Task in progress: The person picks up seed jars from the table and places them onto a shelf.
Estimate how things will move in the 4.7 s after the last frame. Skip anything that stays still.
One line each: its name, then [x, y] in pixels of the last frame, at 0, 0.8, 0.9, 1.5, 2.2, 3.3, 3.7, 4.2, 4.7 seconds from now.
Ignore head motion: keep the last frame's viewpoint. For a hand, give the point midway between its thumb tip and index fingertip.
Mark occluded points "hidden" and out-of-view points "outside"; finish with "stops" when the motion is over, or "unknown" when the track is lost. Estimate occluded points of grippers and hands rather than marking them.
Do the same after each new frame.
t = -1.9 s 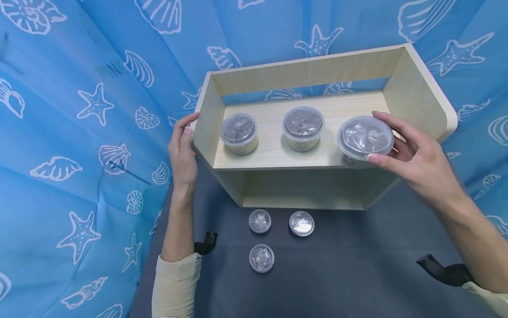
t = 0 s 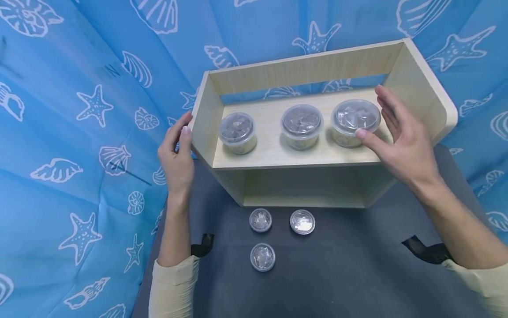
left hand: [194, 120] [186, 140] [186, 143] [206, 172] [234, 201] [259, 234] [264, 242] [269, 251] [272, 257]
right hand: [372, 112] [389, 109] [395, 107] [435, 91] [451, 94] [448, 102] stops

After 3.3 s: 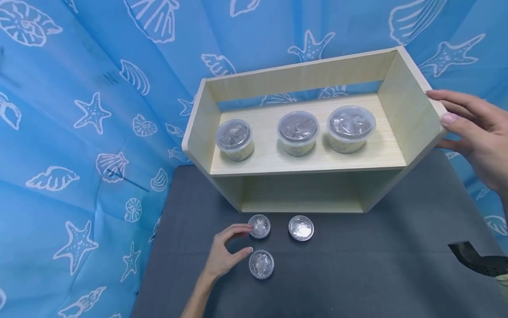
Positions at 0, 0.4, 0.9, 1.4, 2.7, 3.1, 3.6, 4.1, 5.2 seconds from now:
clear lidded plastic seed jar: [261, 264] [261, 264] [261, 264] [260, 263] [262, 259] [260, 249] [258, 235] [255, 221] [258, 198]
left hand: [257, 240] [262, 248] [267, 257] [270, 263] [272, 258] [267, 248] [264, 233] [260, 218] [259, 197]

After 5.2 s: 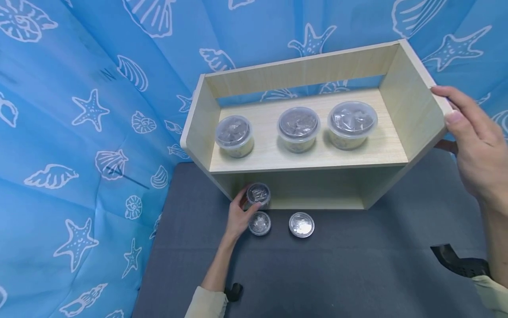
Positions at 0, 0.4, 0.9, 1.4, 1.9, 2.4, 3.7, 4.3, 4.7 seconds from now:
left hand: [260, 194] [260, 195] [260, 194] [258, 194] [255, 196] [253, 207] [264, 222] [266, 223] [270, 221]

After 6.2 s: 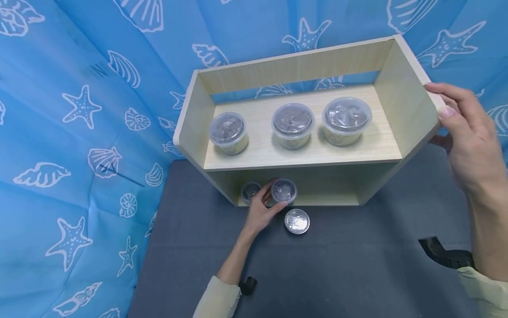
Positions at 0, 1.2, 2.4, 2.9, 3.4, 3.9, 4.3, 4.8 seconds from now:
left hand: [286, 191] [291, 191] [286, 195] [284, 205] [292, 218] [297, 222] [301, 223] [308, 222]

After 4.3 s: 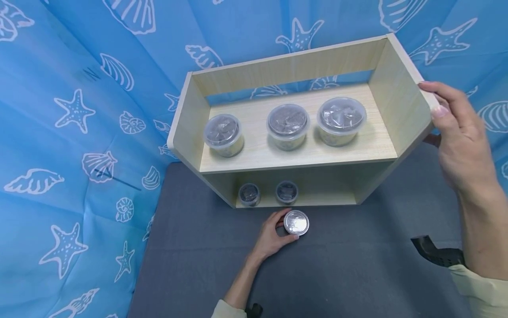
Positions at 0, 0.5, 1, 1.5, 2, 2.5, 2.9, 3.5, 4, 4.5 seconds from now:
clear lidded plastic seed jar: [296, 223] [302, 223] [309, 220] [321, 217] [328, 208] [332, 200] [334, 195] [336, 191] stops
left hand: [299, 223] [306, 222] [313, 218] [324, 215] [332, 208] [336, 199] [337, 194] [337, 190] stops

